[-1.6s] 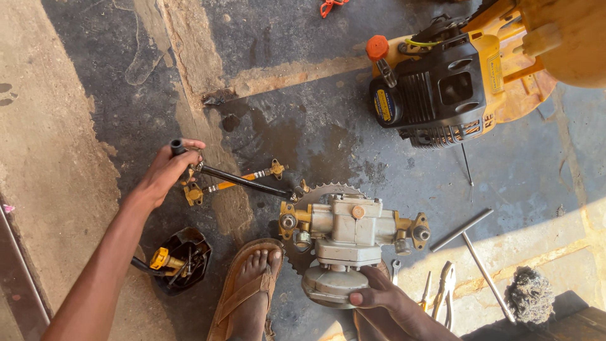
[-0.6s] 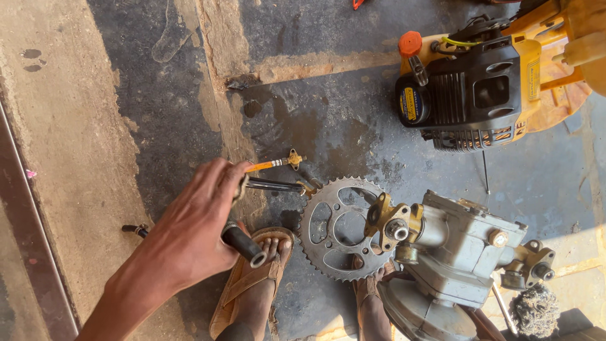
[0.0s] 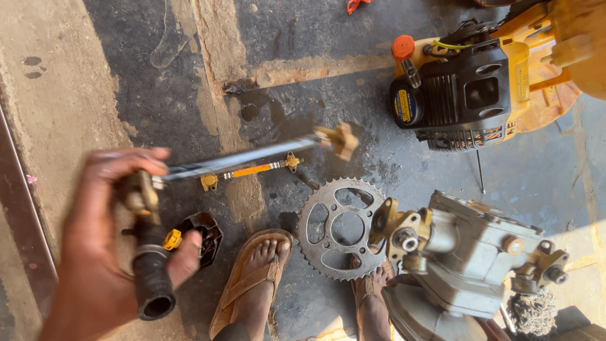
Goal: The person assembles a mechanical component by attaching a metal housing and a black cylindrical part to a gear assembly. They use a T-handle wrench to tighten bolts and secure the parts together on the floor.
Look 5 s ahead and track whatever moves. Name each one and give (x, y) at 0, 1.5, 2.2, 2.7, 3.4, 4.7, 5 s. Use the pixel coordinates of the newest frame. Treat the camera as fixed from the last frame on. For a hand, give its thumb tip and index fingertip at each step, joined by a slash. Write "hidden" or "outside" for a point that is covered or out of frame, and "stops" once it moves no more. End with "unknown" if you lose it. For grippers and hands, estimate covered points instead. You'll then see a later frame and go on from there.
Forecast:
silver pump housing with brass ends: (471, 265) (402, 245) (406, 256) (393, 248) (388, 249) (349, 251) (319, 241)
black hose with brass fittings: (223, 164) (298, 248) (303, 256) (302, 257) (302, 263) hidden (301, 251)
left hand: (203, 236)/(165, 173) (327, 267)/(312, 206) (327, 278)/(324, 216) (322, 273)/(323, 211) (320, 259)/(320, 202) (360, 288)/(372, 219) (404, 266)/(435, 216)
right hand: (431, 325)/(404, 290) (427, 307)/(402, 274) (430, 326)/(417, 287) (417, 312)/(396, 281) (410, 314)/(387, 273) (367, 302)/(354, 271) (341, 292)/(333, 278)

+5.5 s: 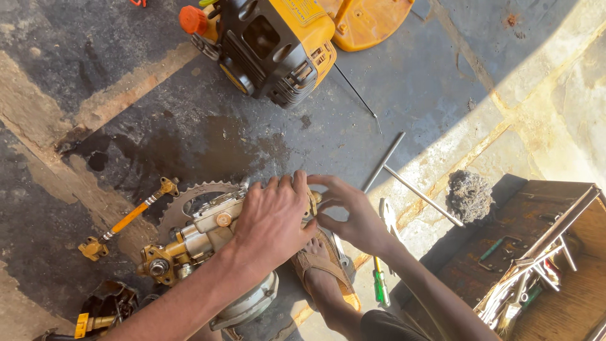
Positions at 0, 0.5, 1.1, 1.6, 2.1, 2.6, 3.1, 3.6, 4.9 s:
silver pump housing with brass ends: (227, 246) (221, 247) (220, 247) (213, 227) (213, 226) (263, 232) (235, 247) stops
left hand: (310, 223)/(294, 174) (309, 219)/(293, 183) (303, 218)/(291, 182) (292, 198)/(287, 169) (298, 197)/(300, 185) (322, 192)/(323, 167) (155, 295)/(140, 281) (153, 315)/(166, 292) (149, 322)/(148, 314)
right hand: (320, 218)/(312, 182) (310, 205)/(304, 183) (310, 201)/(308, 186) (387, 214)/(384, 196) (384, 278)/(380, 265) (295, 289)/(283, 284) (268, 298)/(257, 288) (278, 290)/(270, 280) (282, 286)/(275, 277)

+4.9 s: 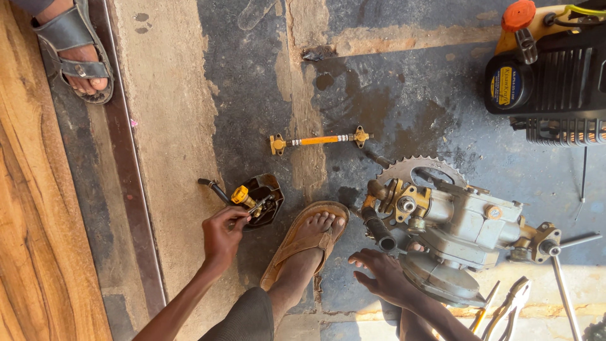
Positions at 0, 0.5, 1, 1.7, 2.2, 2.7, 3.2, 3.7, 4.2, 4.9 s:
silver pump housing with brass ends: (469, 235) (469, 235) (469, 235) (469, 235) (413, 230) (414, 232) (389, 224) (393, 225) (413, 236) (417, 238)
long steel bolt: (254, 209) (317, 276) (388, 267) (500, 253) (491, 248) (497, 253) (502, 258) (493, 257) (493, 256) (501, 250)
long steel bolt: hidden (289, 267) (289, 281) (294, 130) hidden hidden hidden hidden hidden hidden
left hand: (243, 220)/(247, 214) (296, 274)/(300, 270) (278, 283)/(303, 262) (294, 151)/(296, 149) (500, 256)/(481, 220) (501, 260)/(487, 228) (460, 247)/(465, 232) (470, 243)/(500, 227) (488, 266)/(506, 229) (493, 259)/(513, 232)
right hand: (354, 274)/(351, 262) (323, 291)/(315, 269) (371, 303)/(369, 282) (512, 256)/(508, 256) (490, 247)/(489, 248) (491, 255)/(492, 252) (486, 258)/(490, 252) (473, 256)/(474, 245) (507, 269)/(511, 254) (510, 253)/(485, 256)

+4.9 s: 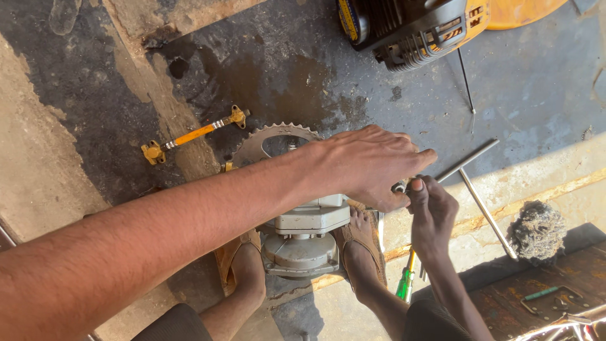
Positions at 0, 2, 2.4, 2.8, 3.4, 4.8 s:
silver pump housing with brass ends: (309, 207) hidden (295, 196) (300, 200) (305, 201) (305, 209)
long steel bolt: (413, 184) hidden hidden (394, 189) (403, 191) hidden
left hand: (391, 200)/(406, 167) (348, 168)/(342, 153) (377, 204)/(385, 169) (385, 205)/(388, 174) (382, 206)/(399, 178) (354, 216)/(401, 162)
right hand: (418, 185)/(404, 193) (364, 185)/(362, 180) (389, 175)/(376, 199) (397, 193)/(394, 193) (405, 196)/(404, 188) (421, 191)/(409, 192)

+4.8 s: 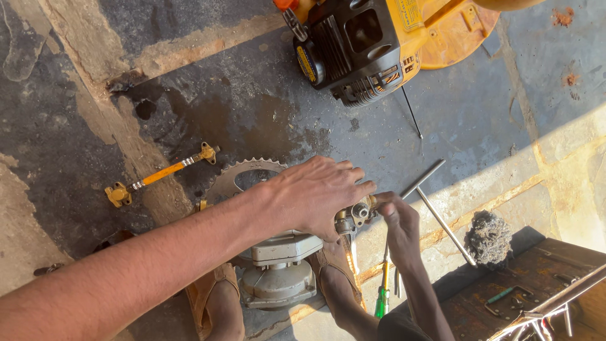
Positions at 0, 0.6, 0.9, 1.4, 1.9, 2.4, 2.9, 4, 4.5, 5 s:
silver pump housing with brass ends: (280, 239) (281, 238) (283, 237) (298, 231) (300, 230) (305, 230) (301, 233) (278, 241) (277, 237) (273, 236)
left hand: (328, 241)/(366, 186) (327, 246)/(353, 190) (340, 250)/(346, 195) (376, 196)/(358, 187) (378, 195)/(364, 181) (349, 192)/(337, 168) (341, 190)/(341, 180) (349, 246)/(331, 198) (354, 250)/(319, 200) (351, 257)/(317, 197)
right hand: (387, 211)/(377, 213) (384, 206)/(375, 221) (380, 223)/(379, 213) (387, 219)/(389, 212) (387, 222)/(375, 213) (384, 216)/(367, 220) (385, 217)/(372, 224) (391, 214)/(387, 235) (382, 224)/(382, 216) (381, 214)/(375, 230)

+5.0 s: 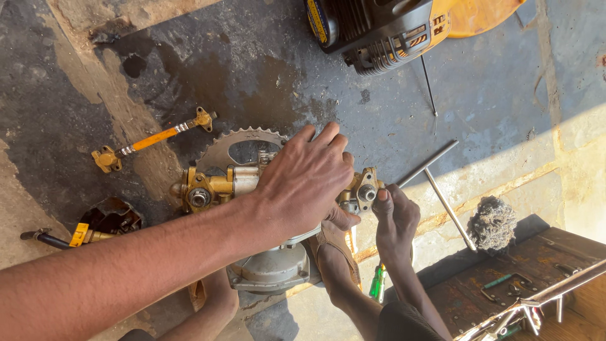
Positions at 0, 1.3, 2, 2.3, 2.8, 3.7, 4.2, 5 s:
silver pump housing with brass ends: (271, 212) (288, 217) (291, 210) (290, 211) (288, 215) (282, 213) (265, 217) (272, 213)
left hand: (352, 238)/(320, 174) (364, 209)/(329, 176) (330, 171)/(329, 158) (331, 177)/(329, 162) (338, 177)/(333, 162) (363, 171)/(393, 127) (370, 170)/(374, 161) (361, 186)/(354, 175)
right hand: (386, 195)/(377, 210) (384, 204)/(384, 197) (390, 204)/(384, 206) (389, 204)/(381, 216) (379, 219)/(377, 218) (410, 199)/(407, 194) (417, 183)/(420, 179) (397, 183)/(397, 181)

